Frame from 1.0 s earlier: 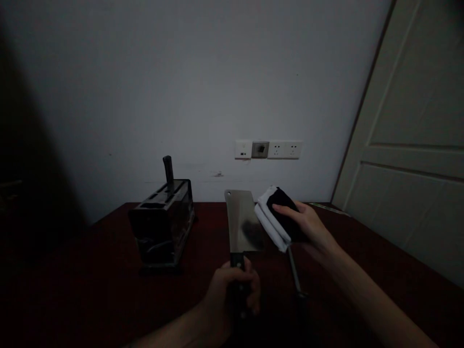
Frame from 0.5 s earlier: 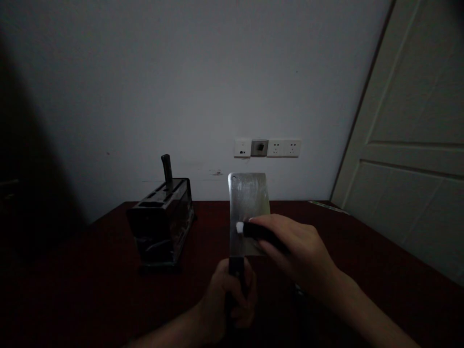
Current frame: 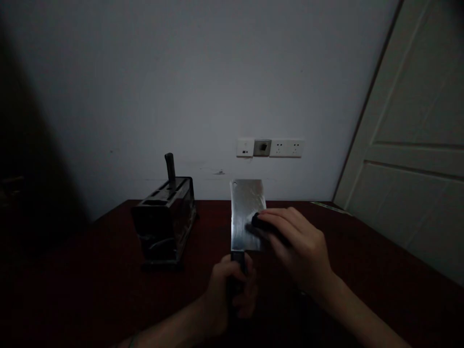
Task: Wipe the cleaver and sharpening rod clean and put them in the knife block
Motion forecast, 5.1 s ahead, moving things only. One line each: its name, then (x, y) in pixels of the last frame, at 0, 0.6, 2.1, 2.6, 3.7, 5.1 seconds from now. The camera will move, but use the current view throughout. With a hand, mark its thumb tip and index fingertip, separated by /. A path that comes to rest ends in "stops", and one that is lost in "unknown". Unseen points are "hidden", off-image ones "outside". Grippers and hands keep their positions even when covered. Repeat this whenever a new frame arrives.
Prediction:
steel cleaver with black handle: (243, 235) (248, 224) (245, 235) (254, 233) (247, 227) (242, 224)
black and white cloth: (267, 227) (244, 257) (268, 246) (279, 235) (250, 249) (257, 253)
left hand: (244, 278)/(250, 271) (246, 284)/(250, 290) (247, 279)/(252, 274) (256, 263)/(257, 265) (255, 257)/(252, 252) (254, 259)/(246, 256)
right hand: (268, 231)/(256, 222) (253, 269)/(238, 259) (267, 251)/(254, 248) (273, 235)/(261, 227) (256, 253)/(244, 245) (254, 259)/(245, 250)

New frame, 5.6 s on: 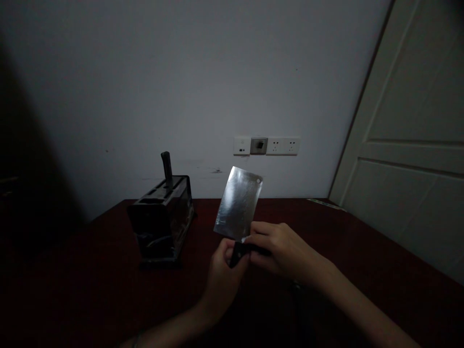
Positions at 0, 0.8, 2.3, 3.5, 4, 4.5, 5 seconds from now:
black and white cloth: (254, 248) (270, 227) (253, 239) (238, 244) (256, 245) (274, 231) (280, 254)
left hand: (251, 254)/(242, 253) (245, 246)/(243, 256) (241, 248)/(237, 246) (238, 249)/(237, 245) (230, 237)/(232, 243) (237, 232)/(232, 240) (234, 227)/(226, 232)
right hand: (251, 254)/(243, 249) (264, 208)/(259, 209) (247, 228)/(244, 223) (241, 250)/(232, 238) (253, 238)/(244, 234) (269, 218)/(262, 216) (268, 238)/(266, 240)

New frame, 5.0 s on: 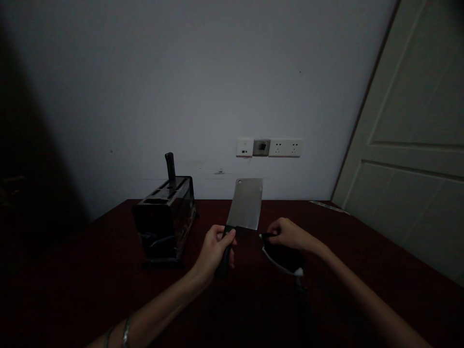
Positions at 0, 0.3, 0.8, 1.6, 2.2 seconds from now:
steel cleaver with black handle: (239, 217) (236, 214) (229, 212) (238, 219) (235, 195)
black and white cloth: (283, 256) (266, 274) (227, 307) (236, 309) hidden
left hand: (237, 229)/(229, 233) (235, 227)/(225, 230) (224, 228)/(220, 226) (237, 233)/(228, 227) (225, 222)/(225, 219)
right hand: (270, 240)/(269, 242) (261, 266)/(258, 264) (217, 308)/(225, 297) (222, 263)/(218, 269) (219, 313)/(212, 327)

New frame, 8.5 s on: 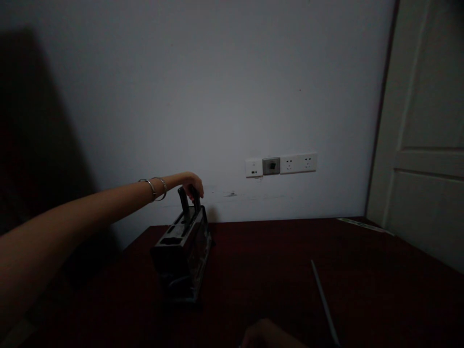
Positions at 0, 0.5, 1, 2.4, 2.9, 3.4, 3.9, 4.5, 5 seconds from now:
sharpening rod with black handle: (328, 314) (328, 314) (328, 314) (328, 314) (328, 314) (331, 325) (331, 321) (329, 313) (308, 265)
left hand: (206, 199)/(200, 198) (204, 196)/(199, 199) (206, 185)/(202, 186) (257, 255)/(249, 246) (256, 256)/(250, 246) unknown

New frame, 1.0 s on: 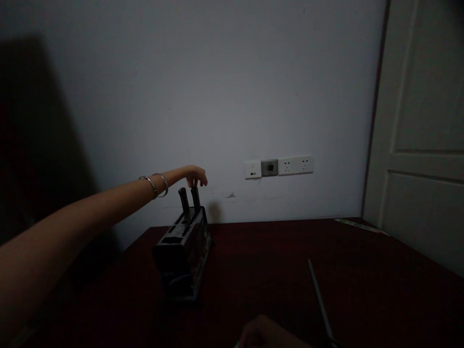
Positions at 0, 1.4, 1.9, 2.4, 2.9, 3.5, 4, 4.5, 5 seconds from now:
sharpening rod with black handle: (324, 313) (324, 313) (324, 313) (326, 321) (326, 318) (325, 310) (303, 264) (292, 251) (289, 260)
left hand: (206, 186)/(202, 187) (256, 255)/(248, 246) (255, 256)/(249, 246) unknown
right hand: outside/(241, 347) outside outside outside outside outside (306, 300)/(305, 282) (291, 276)/(296, 266) (292, 279)/(296, 284)

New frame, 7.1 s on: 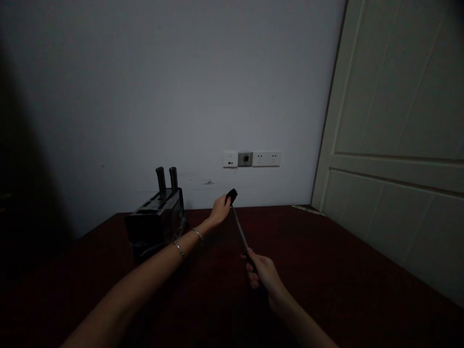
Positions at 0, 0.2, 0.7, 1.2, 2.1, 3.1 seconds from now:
black and white cloth: (231, 198) (234, 202) (233, 207) (232, 213) (227, 220) (228, 227)
sharpening rod with black handle: (244, 242) (244, 241) (244, 242) (243, 245) (243, 249) (243, 252)
left hand: (230, 197)/(232, 197) (233, 203)/(236, 201) (234, 210)/(238, 206) (233, 209)/(233, 213) (239, 215)/(236, 219) (238, 225)/(238, 232)

